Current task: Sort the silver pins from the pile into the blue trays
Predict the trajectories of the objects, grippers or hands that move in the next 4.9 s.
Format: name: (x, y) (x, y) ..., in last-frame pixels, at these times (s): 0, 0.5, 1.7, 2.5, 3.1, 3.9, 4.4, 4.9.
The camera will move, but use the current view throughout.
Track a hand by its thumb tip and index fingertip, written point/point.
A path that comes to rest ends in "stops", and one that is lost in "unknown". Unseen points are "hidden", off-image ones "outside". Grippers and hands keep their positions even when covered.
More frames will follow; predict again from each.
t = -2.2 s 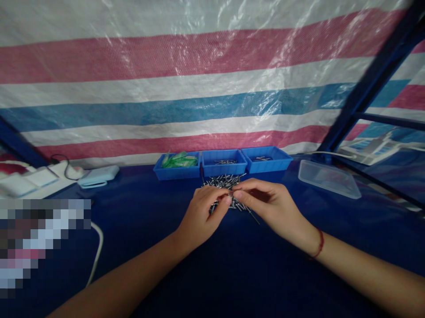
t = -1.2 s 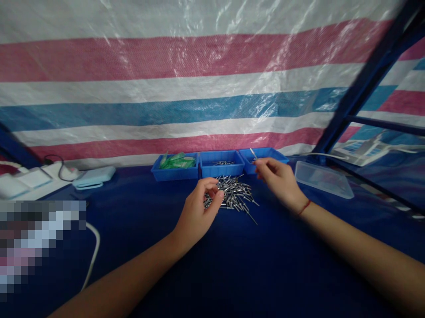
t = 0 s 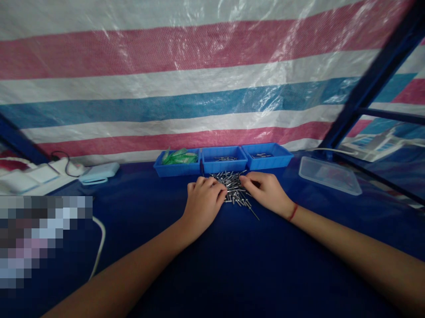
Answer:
silver pin: hidden hidden hidden hidden (230, 189) (232, 185) (262, 156) hidden
left hand: (225, 190)/(225, 192) (223, 186)/(224, 189) (228, 190)/(226, 183) (226, 200)/(227, 199) (227, 191)/(228, 185) (225, 188)/(226, 187) (220, 188)/(223, 175) (222, 186)/(225, 184)
right hand: (241, 179)/(248, 191) (235, 186)/(233, 185) (239, 185)/(235, 187) (252, 166)/(250, 178) (233, 195)/(231, 197) (236, 190)/(234, 192) (265, 149)/(267, 153) (236, 183)/(238, 182)

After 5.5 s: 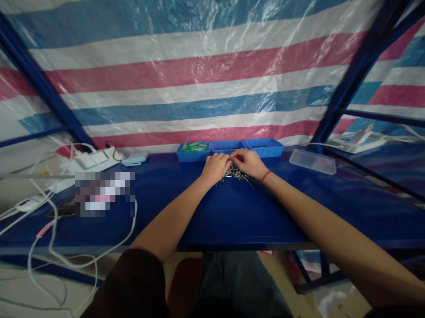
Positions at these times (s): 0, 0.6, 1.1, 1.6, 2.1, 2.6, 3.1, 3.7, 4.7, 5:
silver pin: hidden (229, 157) (231, 157) (230, 156) (250, 143) hidden hidden hidden hidden hidden
left hand: (231, 162)/(229, 161) (229, 161)/(230, 160) (228, 160)/(230, 159) (226, 158)/(226, 156) (228, 157)/(228, 153) (223, 164)/(225, 163) (224, 161)/(225, 163) (228, 159)/(229, 159) (226, 157)/(227, 157) (225, 156)/(226, 158)
right hand: (234, 159)/(230, 159) (231, 156)/(230, 158) (232, 155)/(231, 154) (232, 156)/(231, 157) (251, 142)/(247, 149) (247, 147)/(245, 156) (233, 160)/(230, 160) (230, 162)/(226, 163) (232, 161)/(230, 161) (234, 156)/(232, 153)

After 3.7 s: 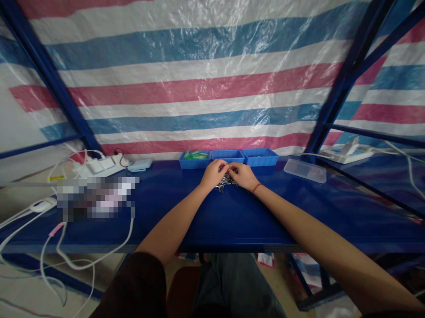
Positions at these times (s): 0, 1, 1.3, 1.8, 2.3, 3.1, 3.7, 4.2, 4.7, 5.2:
silver pin: (228, 166) (228, 165) (230, 161) (247, 151) hidden hidden hidden hidden hidden hidden
left hand: (227, 167)/(228, 167) (225, 165)/(226, 165) (224, 164)/(225, 166) (224, 164)/(223, 160) (218, 170)/(222, 168) (228, 170)/(229, 171) (228, 165)/(230, 166) stops
right hand: (228, 170)/(225, 170) (231, 169)/(228, 168) (232, 164)/(230, 162) (246, 152)/(245, 153) (252, 157)/(250, 158) (231, 172)/(229, 172) (230, 169)/(229, 172) (229, 170)/(228, 174) (230, 170)/(228, 172) (233, 164)/(231, 162)

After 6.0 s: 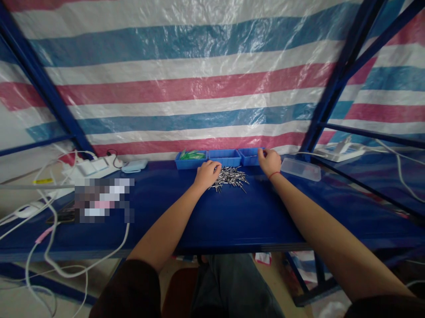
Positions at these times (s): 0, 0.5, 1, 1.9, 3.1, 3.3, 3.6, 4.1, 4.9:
left hand: (220, 167)/(221, 167) (221, 174)/(221, 175) (221, 172)/(221, 174) (224, 163)/(224, 164) (223, 164)/(224, 162) (222, 164)/(224, 163) (221, 162)/(223, 161) (217, 164)/(220, 160) (216, 176)/(216, 177)
right hand: (260, 150)/(258, 156) (241, 161)/(240, 166) (231, 170)/(230, 172) (225, 168)/(226, 173) (229, 165)/(228, 165) (230, 163)/(229, 162) (230, 161)/(229, 162) (259, 152)/(259, 153) (234, 163)/(230, 163)

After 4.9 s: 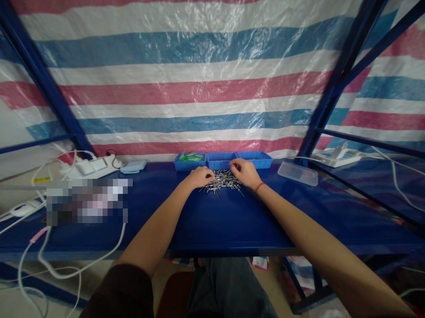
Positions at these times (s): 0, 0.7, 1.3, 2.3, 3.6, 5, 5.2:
left hand: (214, 178)/(214, 179) (219, 170)/(219, 165) (219, 168)/(219, 168) (217, 167)/(218, 166) (216, 178)/(217, 178) (221, 169)/(223, 170) (221, 170)/(223, 172)
right hand: (232, 166)/(229, 166) (221, 173)/(221, 175) (221, 174)/(221, 177) (227, 170)/(225, 170) (253, 157)/(251, 159) (222, 169)/(223, 170) (222, 169)/(222, 170)

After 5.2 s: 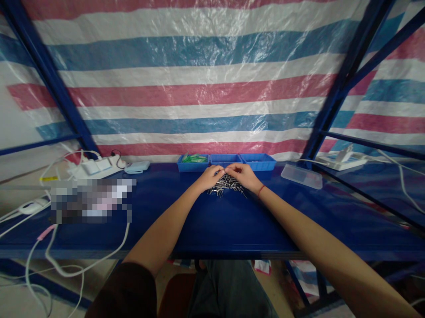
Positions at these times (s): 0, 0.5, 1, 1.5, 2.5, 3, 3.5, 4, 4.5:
silver pin: (224, 170) (225, 169) (226, 167) (229, 162) hidden hidden hidden hidden hidden
left hand: (225, 171)/(226, 174) (225, 170)/(226, 173) (224, 168)/(225, 168) (224, 168)/(223, 166) (226, 183)/(226, 182) (225, 178)/(225, 178) (225, 171)/(226, 173) stops
right hand: (225, 170)/(226, 172) (226, 169)/(225, 170) (228, 168)/(226, 167) (232, 165)/(231, 168) (236, 165)/(235, 169) (230, 172)/(230, 176) (225, 175)/(225, 176) stops

